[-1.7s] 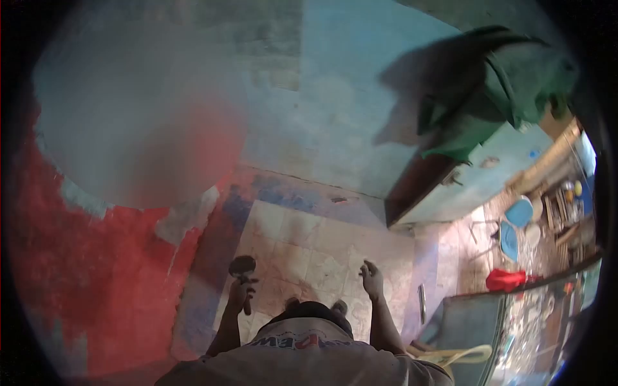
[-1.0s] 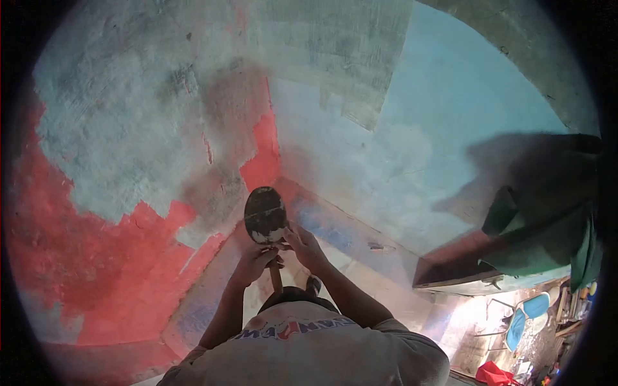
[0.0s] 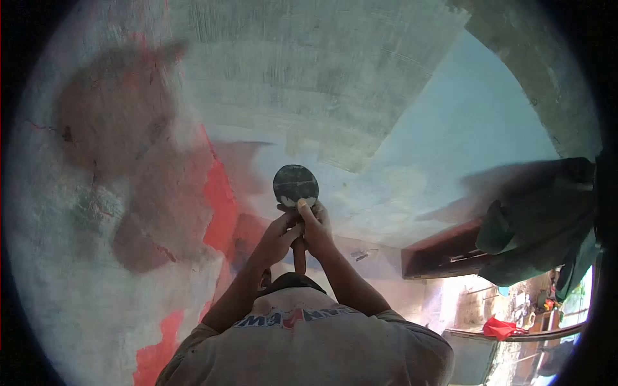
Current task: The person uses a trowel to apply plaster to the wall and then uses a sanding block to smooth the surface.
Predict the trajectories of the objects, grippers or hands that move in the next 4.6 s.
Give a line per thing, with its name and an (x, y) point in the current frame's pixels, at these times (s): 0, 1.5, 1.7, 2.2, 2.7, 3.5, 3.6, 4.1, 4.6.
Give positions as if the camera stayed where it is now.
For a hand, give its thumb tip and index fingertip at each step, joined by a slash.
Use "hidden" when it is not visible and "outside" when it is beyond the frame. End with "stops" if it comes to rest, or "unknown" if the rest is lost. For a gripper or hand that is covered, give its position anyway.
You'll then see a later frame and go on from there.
oval metal trowel with wooden handle: (296, 201) (298, 149) (295, 145) (292, 145) (289, 150) stops
left hand: (301, 225)/(307, 216) (293, 141)/(299, 145) (289, 140)/(295, 144) (287, 141)/(293, 148) (285, 147)/(287, 149) (286, 146)/(289, 152) (283, 151)/(288, 157) (278, 151)/(286, 156) (285, 149)/(287, 154)
right hand: (303, 201)/(293, 197) (300, 144)/(296, 146) (297, 138)/(292, 143) (294, 138)/(290, 144) (290, 144)/(286, 150) (292, 146)/(287, 151) (289, 147)/(285, 151) (270, 164)/(275, 158) (291, 150)/(290, 149)

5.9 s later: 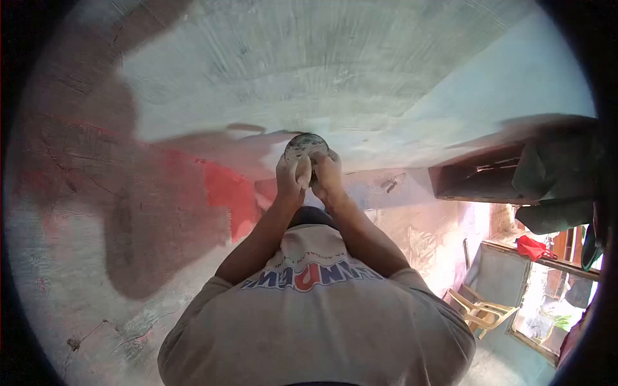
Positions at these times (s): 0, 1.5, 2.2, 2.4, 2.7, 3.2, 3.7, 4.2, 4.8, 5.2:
oval metal trowel with wooden handle: (305, 156) (310, 160) (308, 156) (312, 162) (311, 159) (313, 164) (299, 175) (322, 170) (316, 161) (312, 154)
left hand: (302, 162)/(306, 157) (307, 164)/(316, 156) (306, 165)/(315, 163) (314, 172)/(324, 159) (311, 166)/(316, 155) (311, 177)/(318, 174) (275, 157)/(316, 161) (300, 163)/(299, 168) (304, 151)/(314, 144) (303, 144)/(311, 155)
right hand: (310, 154)/(308, 151) (321, 155)/(318, 138) (321, 152)/(314, 135) (324, 157)/(318, 138) (326, 150)/(321, 134) (320, 183)/(322, 157) (315, 186)/(322, 156) (326, 157)/(319, 151) (320, 156)/(316, 159) (312, 154)/(312, 158)

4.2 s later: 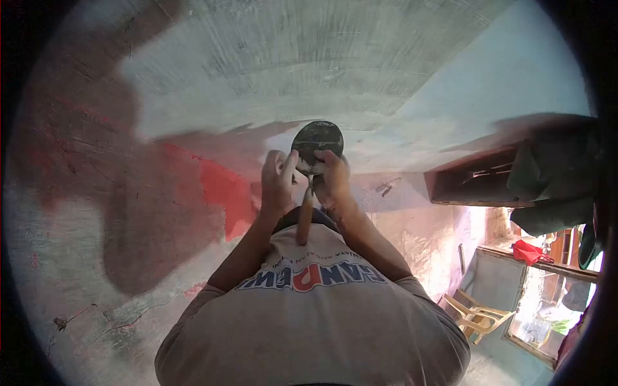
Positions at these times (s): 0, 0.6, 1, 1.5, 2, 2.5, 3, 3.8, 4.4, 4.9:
oval metal trowel with wooden handle: (315, 162) (309, 152) (304, 144) (306, 148) (307, 150) (306, 148) (305, 150) (303, 152) stops
left hand: (293, 154)/(292, 160) (297, 141)/(307, 136) (297, 135)/(304, 145) (301, 139)/(307, 146) (298, 141)/(305, 148) (297, 143)/(303, 150) (294, 144)/(303, 151) (290, 146)/(302, 147) (290, 148)/(298, 153) (291, 150)/(300, 156)
right hand: (319, 150)/(312, 144) (312, 146)/(308, 149) (304, 144)/(304, 147) (307, 145)/(308, 147) (307, 148)/(306, 150) (305, 148)/(304, 151) (304, 149)/(304, 151) (300, 147)/(300, 150) (300, 151)/(299, 154) (301, 155)/(301, 155)

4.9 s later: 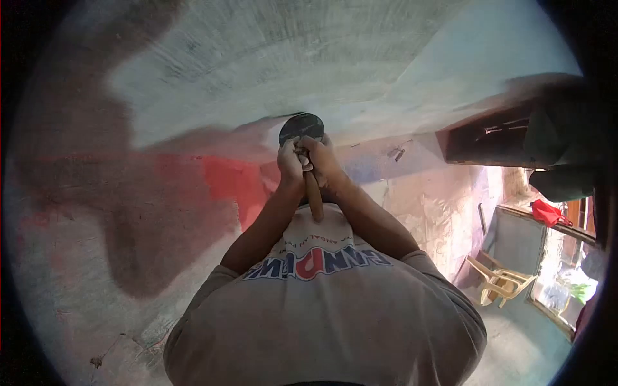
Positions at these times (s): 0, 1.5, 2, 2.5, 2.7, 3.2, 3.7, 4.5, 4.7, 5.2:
left hand: (289, 139)/(301, 144) (285, 139)/(295, 144) (280, 142)/(292, 140) (280, 139)/(294, 141) (280, 141)/(293, 148) (275, 137)/(287, 146) (277, 135)/(285, 145) (282, 136)/(290, 141) stops
right hand: (300, 144)/(301, 145) (296, 145)/(295, 147) (293, 151)/(293, 148) (291, 142)/(290, 143) (290, 143)/(289, 144) (289, 143)/(291, 136) (289, 144)/(295, 132) (291, 143)/(297, 131) (292, 143)/(295, 134) (295, 143)/(296, 139)

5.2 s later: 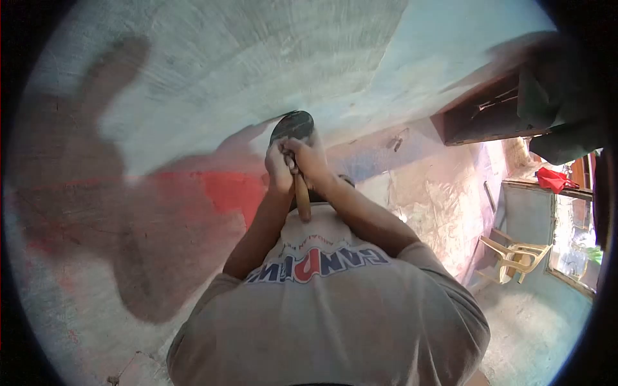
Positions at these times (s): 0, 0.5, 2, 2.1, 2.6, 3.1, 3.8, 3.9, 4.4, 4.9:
oval metal trowel with wooden handle: (292, 141) (295, 141) (309, 147) (308, 145) (309, 140) (307, 139) (308, 137) stops
left hand: (278, 137)/(287, 140) (279, 137)/(288, 137) (294, 135)/(306, 139) (295, 133)/(306, 140) (297, 132)/(305, 139) (294, 132)/(307, 133) (297, 136)/(310, 141) (295, 134)/(310, 138) (298, 128)/(309, 141) (296, 132)/(310, 134)
right hand: (288, 142)/(289, 137) (289, 143)/(288, 138) (303, 142)/(304, 147) (304, 143)/(305, 147) (307, 135)/(309, 141) (303, 132)/(304, 139) (304, 139)/(304, 140) (305, 138)/(305, 137) stops

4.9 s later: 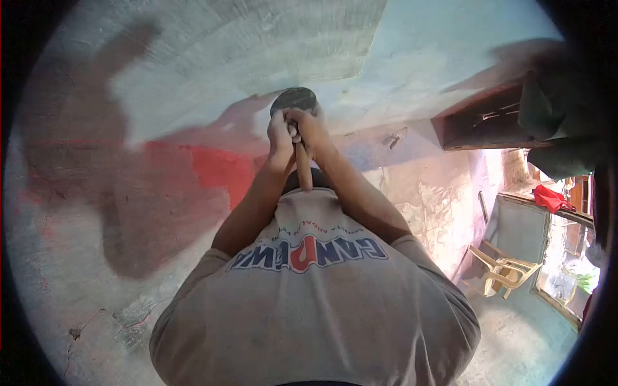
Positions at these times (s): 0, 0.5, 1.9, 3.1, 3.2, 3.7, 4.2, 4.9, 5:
oval metal trowel with wooden handle: (294, 115) (295, 114) (285, 115) (278, 108) (279, 110) (279, 112) (273, 111) stops
left hand: (279, 110)/(293, 113) (280, 107)/(292, 114) (271, 111)/(282, 117) (268, 103)/(276, 108) (265, 103)/(274, 108) (262, 104)/(275, 109) (258, 107)/(271, 108) (264, 111)/(277, 112) (259, 110)/(272, 110)
right hand: (290, 114)/(288, 117) (288, 112)/(288, 109) (281, 110)/(281, 115) (272, 108)/(271, 106) (274, 103)/(273, 105) (272, 107)/(272, 109) (266, 110)/(265, 109) (271, 114)/(270, 115) (267, 113)/(267, 113)

